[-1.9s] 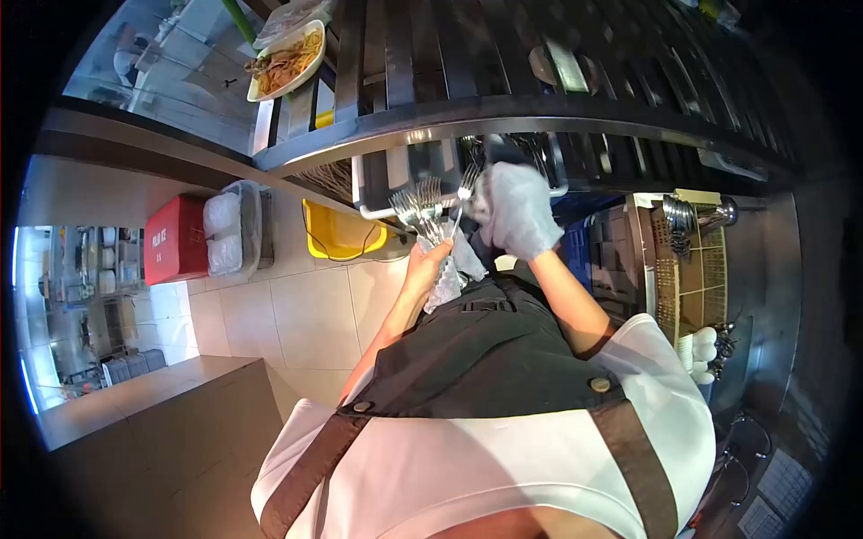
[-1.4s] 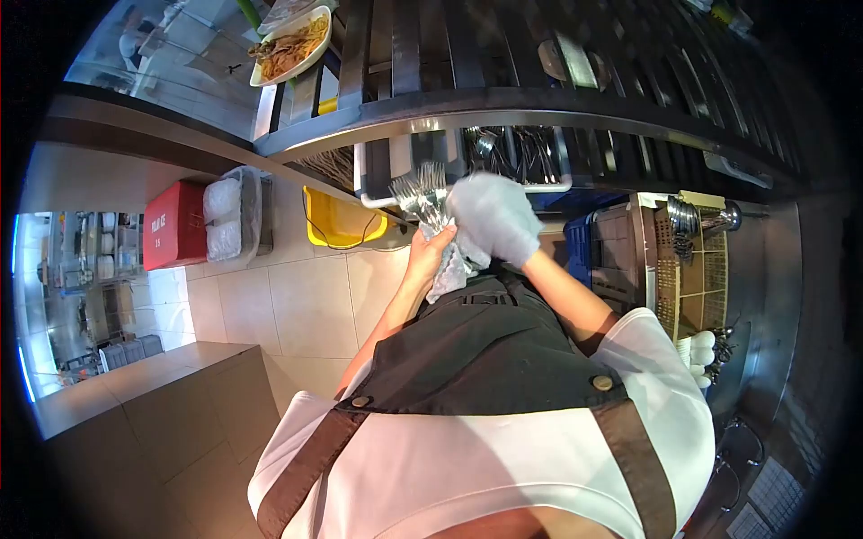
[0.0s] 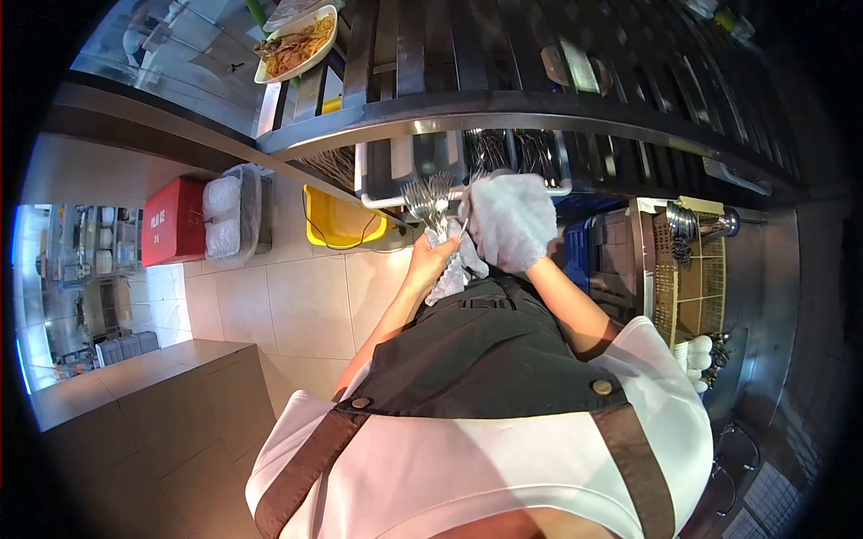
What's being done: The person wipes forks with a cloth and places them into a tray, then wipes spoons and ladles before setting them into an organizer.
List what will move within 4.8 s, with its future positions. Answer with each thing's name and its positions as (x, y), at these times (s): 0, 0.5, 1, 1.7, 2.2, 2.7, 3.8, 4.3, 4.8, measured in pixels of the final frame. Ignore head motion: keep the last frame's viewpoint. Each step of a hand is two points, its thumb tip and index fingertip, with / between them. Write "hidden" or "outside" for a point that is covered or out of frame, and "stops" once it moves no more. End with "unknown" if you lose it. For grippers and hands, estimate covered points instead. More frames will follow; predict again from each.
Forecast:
light blue-grey cloth: (498, 230) (482, 241) (490, 221) (485, 232) (492, 225) (493, 217) (487, 238) (503, 219) (488, 242)
right hand: (476, 201)/(477, 198) (462, 230)/(468, 226) (482, 180)/(466, 195) (471, 221)/(471, 218) (474, 187)/(472, 190) (469, 191)/(465, 184) (472, 216)/(470, 212) (491, 190)/(492, 195) (476, 224)/(476, 218)

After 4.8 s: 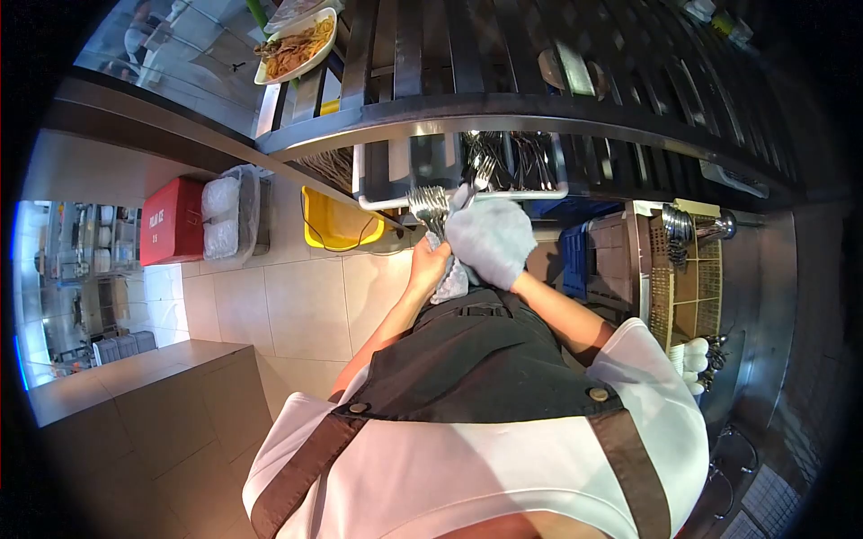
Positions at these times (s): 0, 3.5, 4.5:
light blue-grey cloth: (484, 244) (475, 243) (489, 226)

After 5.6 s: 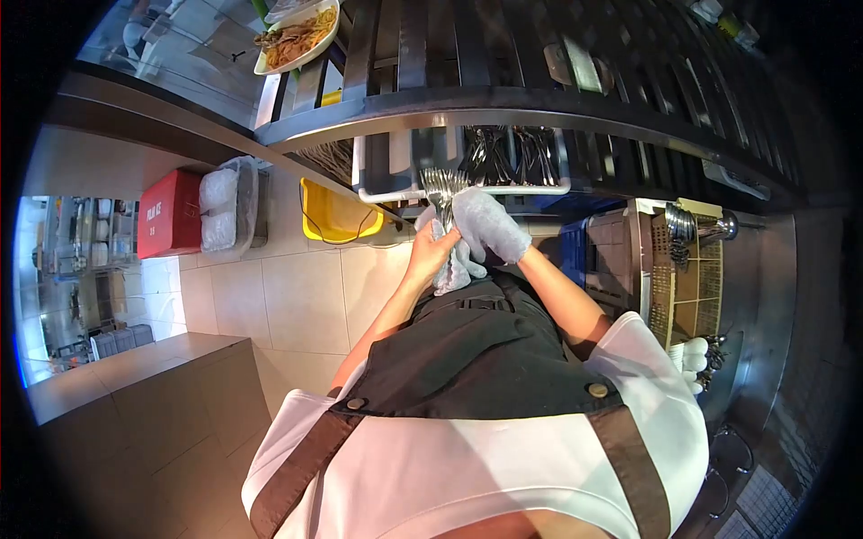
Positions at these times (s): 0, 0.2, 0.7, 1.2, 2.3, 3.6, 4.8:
bunch of metal forks: (442, 195) (438, 201) (432, 198) (432, 207) (431, 210) (439, 187) (449, 189)
light blue-grey cloth: (481, 232) (487, 225) (489, 226) (479, 230) (487, 198) (494, 215) (481, 225)
left hand: (460, 230)/(459, 225) (457, 231)/(456, 224) (453, 230)/(453, 224) (449, 232)/(450, 226) (441, 240)/(442, 235) (460, 225)/(459, 216) (454, 229)/(451, 221)
right hand: (475, 236)/(473, 225) (480, 228)/(480, 219) (472, 203)/(487, 206) (477, 223)/(481, 215) (481, 162)/(486, 159) (480, 204)/(474, 200) (473, 229)/(471, 217)

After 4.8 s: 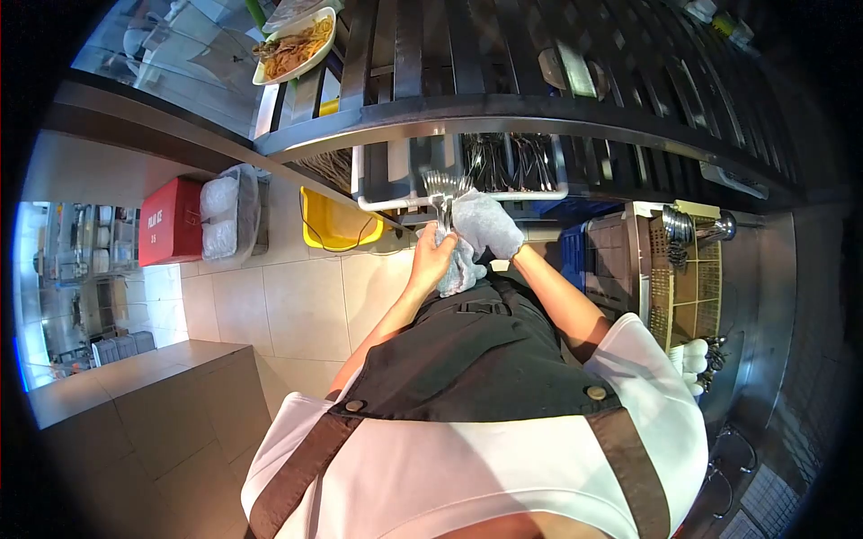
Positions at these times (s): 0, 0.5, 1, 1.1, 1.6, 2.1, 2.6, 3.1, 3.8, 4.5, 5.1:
bunch of metal forks: (446, 197) (433, 203) (437, 204) (437, 206) (430, 195) (432, 200) (429, 194) (433, 198) (437, 198) (435, 203) (427, 205)
light blue-grey cloth: (479, 232) (482, 227) (488, 222) (488, 223) (486, 214) (488, 211) (477, 238) (483, 216) (492, 215) (480, 227) (470, 233)
right hand: (471, 236)/(468, 224) (465, 213)/(465, 210) (475, 207)/(477, 206) (480, 214)/(483, 210) (478, 209)/(482, 195) (476, 196)/(480, 195) (462, 223)/(461, 217) (475, 210)/(483, 203) (492, 196)/(495, 196) (477, 220)/(480, 214) (457, 223)/(459, 216)

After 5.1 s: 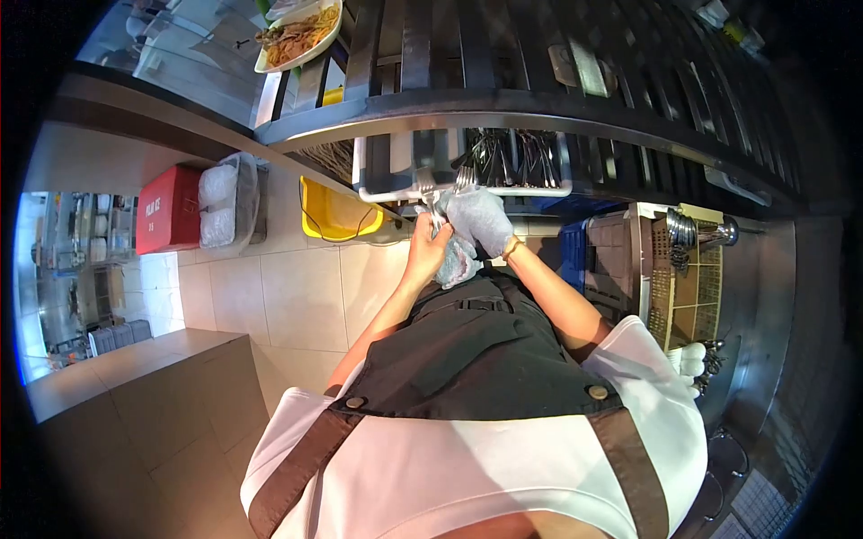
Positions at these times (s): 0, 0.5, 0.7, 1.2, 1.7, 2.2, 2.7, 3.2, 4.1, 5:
light blue-grey cloth: (473, 228) (480, 219) (491, 202) (488, 225) (479, 224) (474, 237) (483, 230) (481, 231) (482, 231) (474, 242)
right hand: (460, 217)/(463, 211) (469, 204)/(471, 201) (489, 183)/(498, 184) (471, 211)/(475, 207) (464, 214)/(470, 204) (452, 223)/(460, 218) (469, 215)/(475, 212) (472, 213)/(475, 206) (472, 213)/(478, 214) (461, 226)/(469, 222)

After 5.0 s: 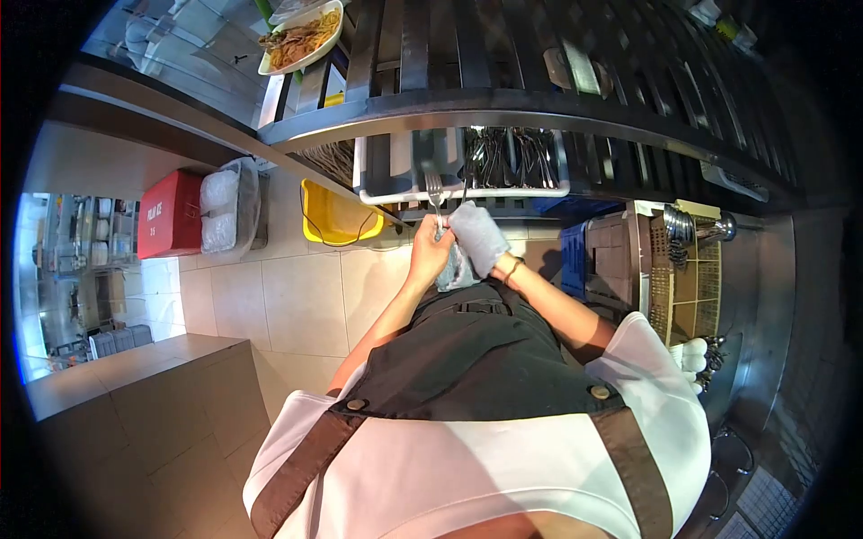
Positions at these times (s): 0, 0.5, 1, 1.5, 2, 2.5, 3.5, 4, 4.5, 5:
bunch of metal forks: (436, 199) (448, 191) (438, 195) (452, 194) (451, 198) (475, 195) hidden hidden hidden hidden
light blue-grey cloth: (473, 241) (480, 229) (478, 221) (480, 227) (478, 238) (478, 232) (488, 212) (474, 241) (512, 203) (663, 69)
left hand: (450, 229)/(449, 227) (447, 221)/(452, 226) (446, 220)/(441, 220) (455, 227)/(448, 224) (456, 225)/(452, 224) (466, 237)/(464, 241) (466, 228)/(470, 234) (456, 264)/(459, 234) (459, 175)/(467, 143) (666, 125)/(670, 100)
right hand: (460, 226)/(468, 222) (466, 219)/(472, 215) (462, 209)/(464, 204) (461, 203)/(467, 201) (460, 228)/(461, 221) (465, 209)/(470, 215) (485, 200)/(493, 197) (456, 235)/(460, 229) (556, 291)/(541, 294) (683, 335)/(678, 335)

